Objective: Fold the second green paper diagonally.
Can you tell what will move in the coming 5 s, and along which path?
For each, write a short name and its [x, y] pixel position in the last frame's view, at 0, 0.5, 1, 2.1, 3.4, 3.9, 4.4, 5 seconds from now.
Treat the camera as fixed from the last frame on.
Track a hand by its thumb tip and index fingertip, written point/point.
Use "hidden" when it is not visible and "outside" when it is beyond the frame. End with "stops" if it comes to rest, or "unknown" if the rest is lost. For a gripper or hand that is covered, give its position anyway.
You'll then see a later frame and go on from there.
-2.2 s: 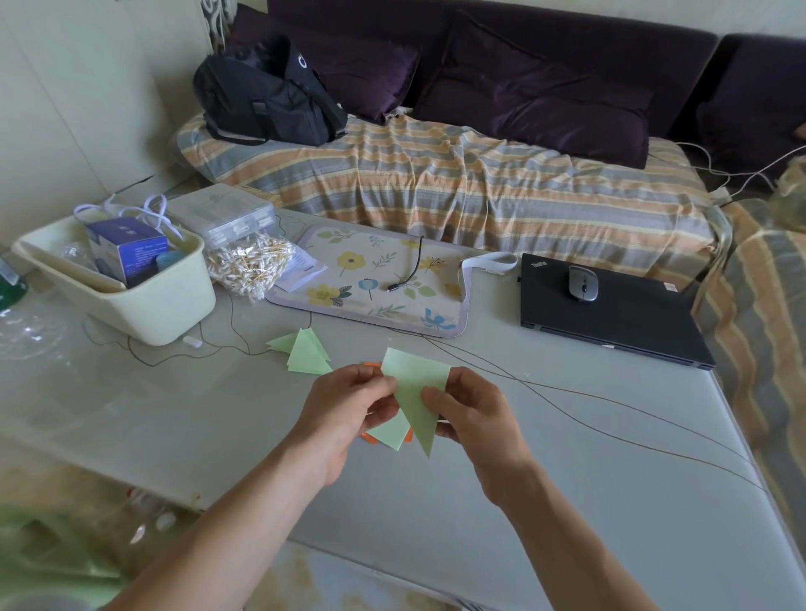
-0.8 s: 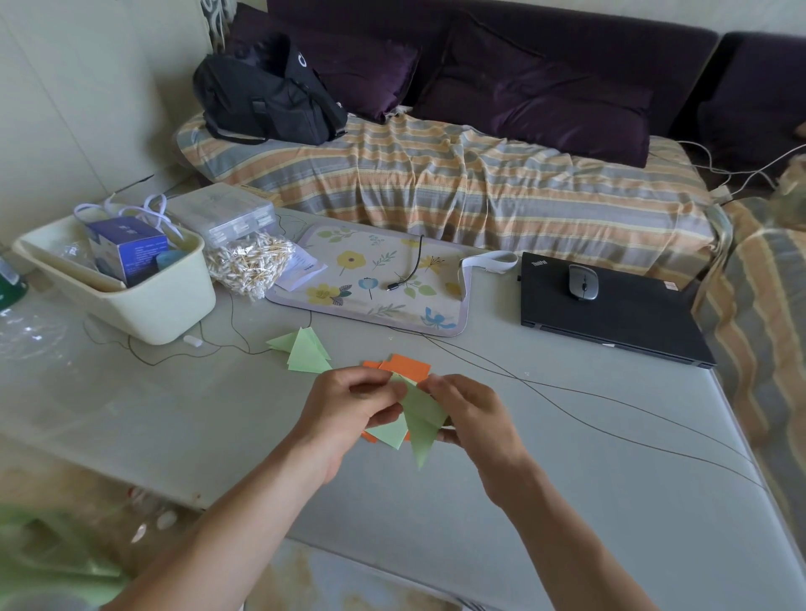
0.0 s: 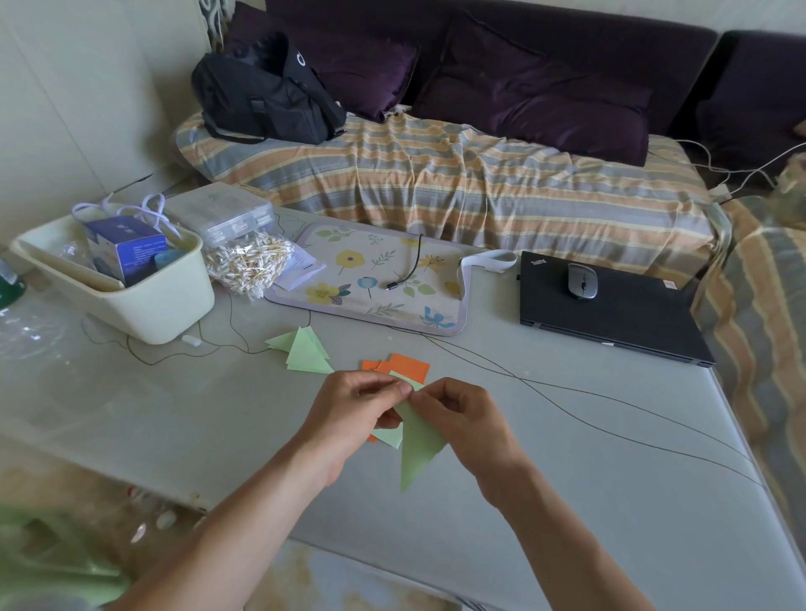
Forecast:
light green folded paper: [418, 441] [419, 434] [401, 408] [412, 434] [423, 430] [421, 432] [417, 437] [410, 424]
left hand: [406, 385]/[411, 390] [415, 394]/[413, 407] [394, 382]/[392, 401] [408, 386]/[408, 396] [408, 391]/[397, 391] [412, 392]/[412, 391] [407, 391]/[410, 399] [394, 374]/[397, 389]

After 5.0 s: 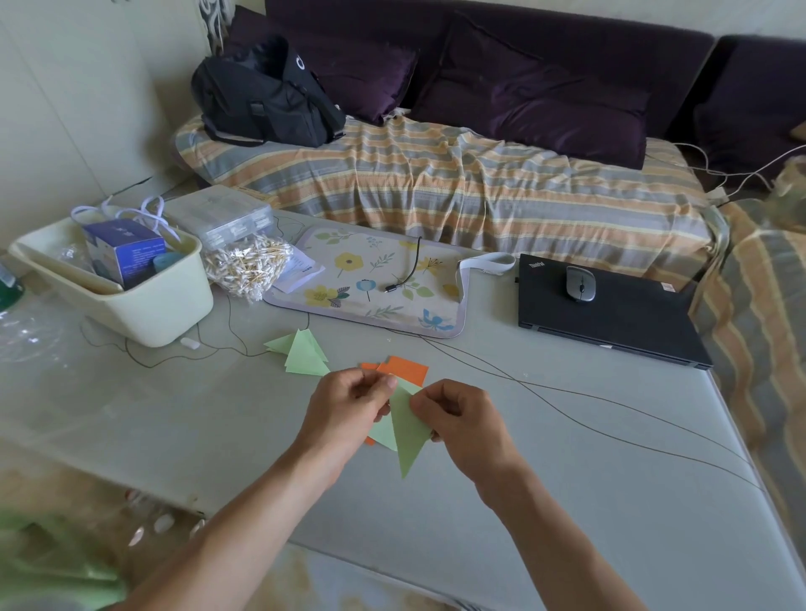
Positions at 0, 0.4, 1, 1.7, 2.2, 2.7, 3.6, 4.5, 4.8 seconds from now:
light green folded paper: [408, 427] [404, 415] [408, 415] [403, 421] [397, 428] [414, 437] [411, 446] [411, 450] [402, 446]
left hand: [392, 377]/[395, 392] [389, 379]/[385, 393] [386, 384]/[389, 389] [391, 420]/[392, 400] [390, 419]/[388, 396] [411, 411]/[405, 405] [396, 413]/[400, 408] [401, 402]/[410, 413] [401, 396]/[406, 403]
right hand: [417, 400]/[413, 413] [421, 398]/[417, 406] [423, 398]/[419, 405] [413, 403]/[414, 392] [411, 403]/[405, 393] [420, 398]/[416, 407] [424, 406]/[421, 407] [421, 414]/[422, 403] [409, 402]/[409, 411]

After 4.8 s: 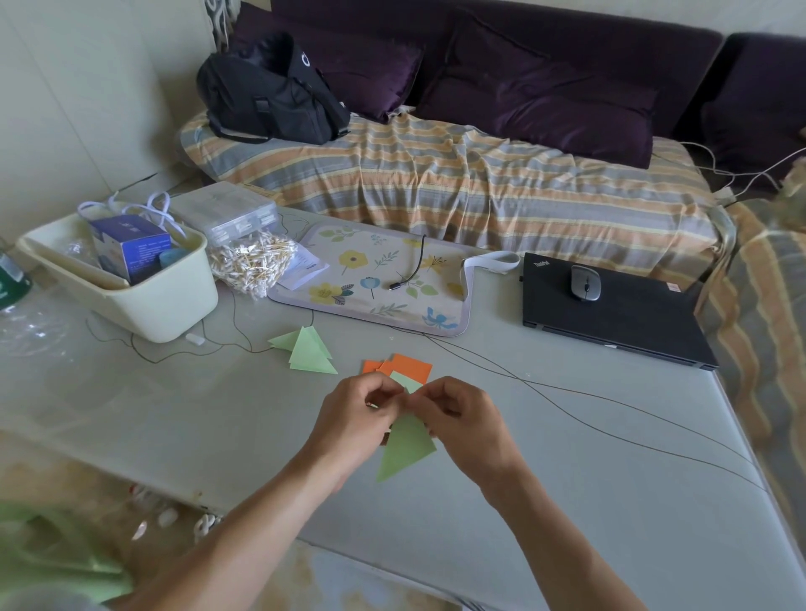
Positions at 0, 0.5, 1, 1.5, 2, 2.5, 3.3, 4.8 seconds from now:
light green folded paper: [407, 443] [425, 432] [424, 443] [415, 443] [419, 440] [415, 436] [416, 423] [409, 437]
left hand: [406, 393]/[410, 400] [393, 404]/[396, 410] [404, 410]/[409, 418] [387, 409]/[397, 417] [410, 413]/[410, 418] [388, 406]/[394, 411] [374, 397]/[387, 397] [383, 399]/[391, 408]
right hand: [413, 399]/[414, 408] [436, 407]/[431, 413] [418, 408]/[418, 419] [415, 413]/[412, 423] [422, 408]/[421, 417] [423, 404]/[423, 415] [390, 425]/[399, 414] [413, 405]/[412, 413]

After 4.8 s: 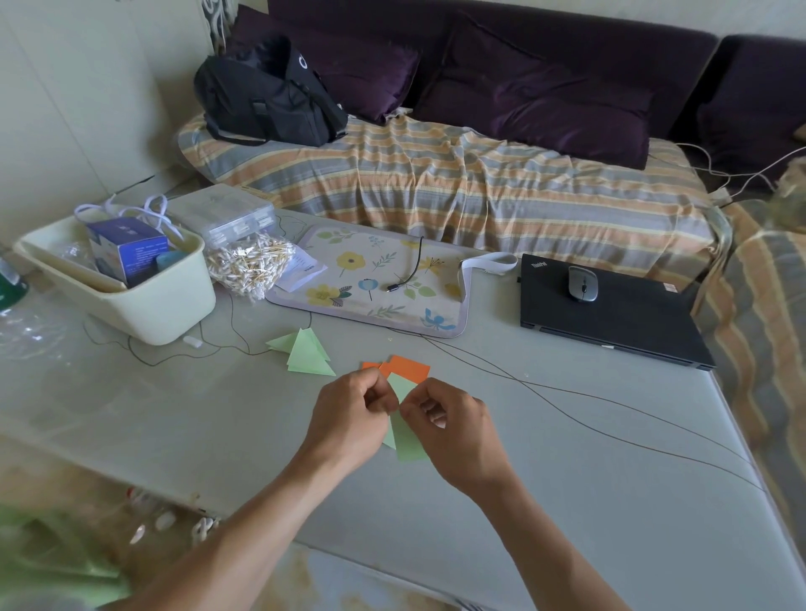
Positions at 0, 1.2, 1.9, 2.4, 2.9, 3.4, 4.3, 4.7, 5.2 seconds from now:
light green folded paper: [407, 438] [403, 437] [402, 425] [398, 426] [392, 433] [396, 425] [396, 423] [395, 434] [390, 431]
left hand: [381, 400]/[389, 409] [394, 410]/[400, 415] [384, 399]/[389, 410] [380, 403]/[383, 414] [395, 415]/[391, 420] [394, 408]/[388, 415] [392, 409]/[392, 412] [393, 413]/[395, 414] [384, 410]/[384, 414]
right hand: [411, 407]/[410, 415] [418, 409]/[417, 419] [433, 402]/[427, 414] [447, 407]/[438, 419] [406, 418]/[410, 393] [424, 406]/[423, 414] [426, 406]/[421, 415] [413, 413]/[412, 421] [408, 410]/[407, 417]

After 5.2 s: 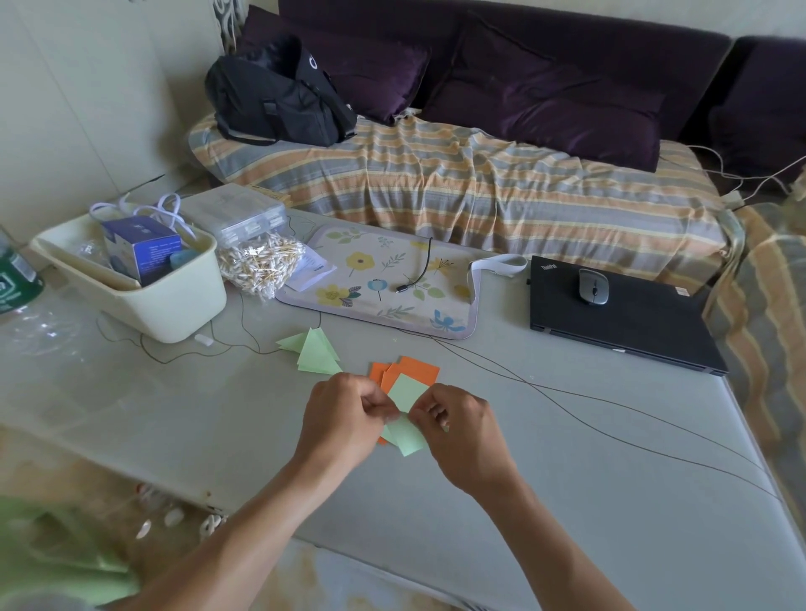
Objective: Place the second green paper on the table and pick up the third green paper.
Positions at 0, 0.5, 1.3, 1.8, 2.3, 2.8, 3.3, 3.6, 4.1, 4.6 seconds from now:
light green folded paper: [401, 432] [388, 424] [327, 360] [324, 351] stops
light green paper: [405, 394] [405, 394] [405, 394] [405, 394] [374, 425] [376, 428] [381, 414] [413, 415] [426, 430] [419, 437]
left hand: [395, 411]/[396, 415] [367, 400]/[370, 406] [308, 396]/[310, 376] [312, 404]/[312, 391] [332, 417]/[344, 413] [350, 419]/[352, 412] [379, 393]/[374, 402] [384, 395]/[395, 399] [413, 369]/[403, 408] [417, 408]/[408, 390]
right hand: [419, 411]/[418, 418] [432, 420]/[428, 424] [369, 381]/[359, 379] [392, 392]/[393, 379] [388, 429]/[399, 404] [395, 435]/[388, 398] [398, 409]/[422, 374] [434, 401]/[440, 396] [437, 419]/[434, 409] [431, 397]/[434, 387]

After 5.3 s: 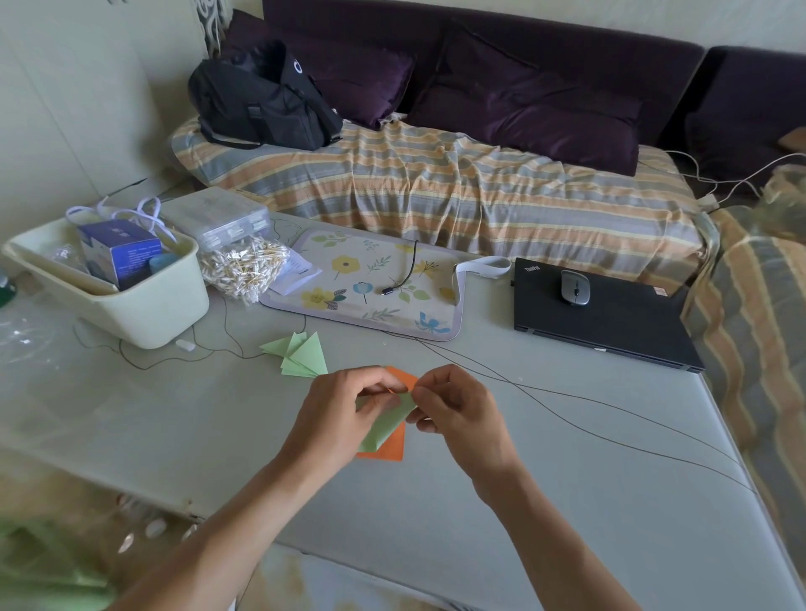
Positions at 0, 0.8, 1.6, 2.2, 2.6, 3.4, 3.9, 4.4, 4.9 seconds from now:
light green paper: [385, 421] [384, 415] [384, 419] [383, 416] [385, 428] [380, 437] stops
left hand: [391, 398]/[405, 394] [394, 396]/[401, 386] [398, 392]/[407, 393] [391, 390]/[399, 386] [397, 400]/[400, 400] [394, 409]/[399, 410] [399, 397]/[404, 397] stops
right hand: [422, 395]/[420, 396] [423, 395]/[420, 402] [413, 398]/[409, 406] [422, 395]/[416, 402] [415, 401]/[410, 413] [420, 403]/[415, 413] [420, 392]/[413, 402] [427, 386]/[422, 397] [409, 398]/[416, 413]

